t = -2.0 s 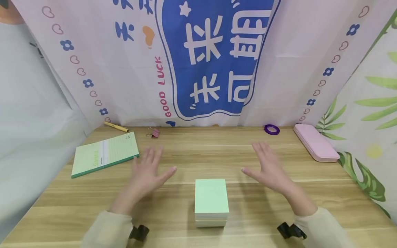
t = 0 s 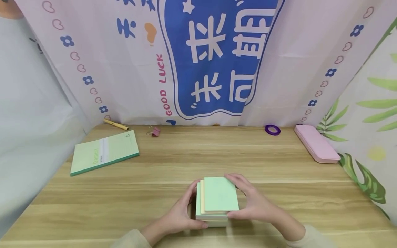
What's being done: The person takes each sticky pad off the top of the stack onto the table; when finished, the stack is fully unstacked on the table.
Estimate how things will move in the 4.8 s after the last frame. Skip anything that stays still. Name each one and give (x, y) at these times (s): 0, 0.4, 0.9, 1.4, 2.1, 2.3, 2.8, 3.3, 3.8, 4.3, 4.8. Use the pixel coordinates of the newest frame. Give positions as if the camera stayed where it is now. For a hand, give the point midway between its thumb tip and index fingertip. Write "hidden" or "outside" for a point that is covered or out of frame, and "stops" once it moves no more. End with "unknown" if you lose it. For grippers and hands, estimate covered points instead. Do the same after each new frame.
green sticky pad: (221, 194) (214, 193) (218, 148) (203, 133) (202, 142) stops
yellow sticky pad: (216, 196) (210, 198) (210, 198) (210, 198) (210, 198) (210, 198) (210, 198) (210, 198) (210, 197) (220, 197) (230, 147)
right hand: (220, 194) (214, 192) (217, 148) (202, 133) (202, 141) (202, 140) (208, 140) (208, 189) (208, 197) (220, 195) (229, 148)

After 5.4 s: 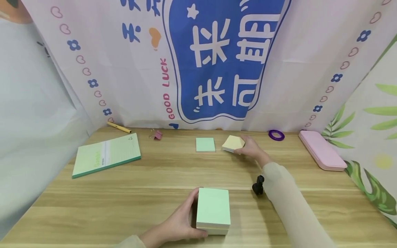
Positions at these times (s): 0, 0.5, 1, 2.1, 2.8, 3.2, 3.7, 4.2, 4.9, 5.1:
green sticky pad: (213, 206) (213, 206) (213, 206) (214, 205) (226, 205) (249, 170) (264, 138) (261, 143) (256, 147) (256, 146)
right hand: (231, 143) (230, 145) (234, 141) (216, 202) (224, 204) (247, 172) (261, 141) (259, 144) (258, 147) (260, 144)

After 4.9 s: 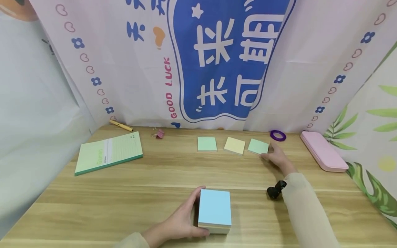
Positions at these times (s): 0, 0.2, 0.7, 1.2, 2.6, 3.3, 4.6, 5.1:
blue sticky pad: (215, 207) (215, 207) (215, 207) (215, 207) (253, 184) (290, 152) stops
right hand: (260, 147) (262, 145) (246, 158) (218, 196) (251, 183) (290, 152) unknown

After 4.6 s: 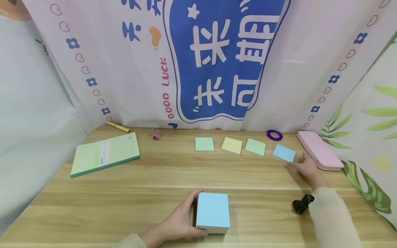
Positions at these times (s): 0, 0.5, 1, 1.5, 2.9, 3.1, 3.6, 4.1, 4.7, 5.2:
blue sticky pad: (213, 210) (213, 210) (213, 210) (213, 210) (207, 163) stops

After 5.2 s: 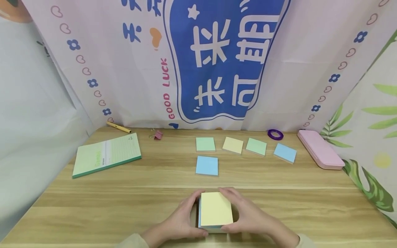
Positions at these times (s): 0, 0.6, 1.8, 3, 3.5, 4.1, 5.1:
yellow sticky pad: (216, 209) (238, 172) (238, 166) stops
blue sticky pad: hidden (213, 212) (213, 212) (214, 212) (218, 210) (254, 174) (269, 169)
right hand: (214, 206) (236, 173) (236, 166) (213, 210) (217, 207) (253, 175) (269, 168)

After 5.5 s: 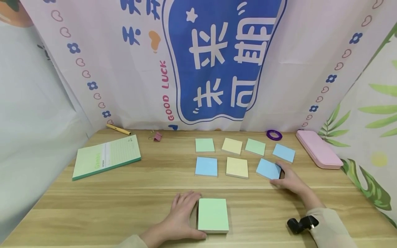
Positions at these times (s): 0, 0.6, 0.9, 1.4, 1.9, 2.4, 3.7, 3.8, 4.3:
green sticky pad: (213, 214) (213, 214) (213, 214) (214, 214) (237, 194) (291, 171) (303, 178) stops
right hand: (268, 170) (243, 174) (221, 202) (212, 212) (236, 192) (290, 172) (292, 170) (281, 170) (224, 197)

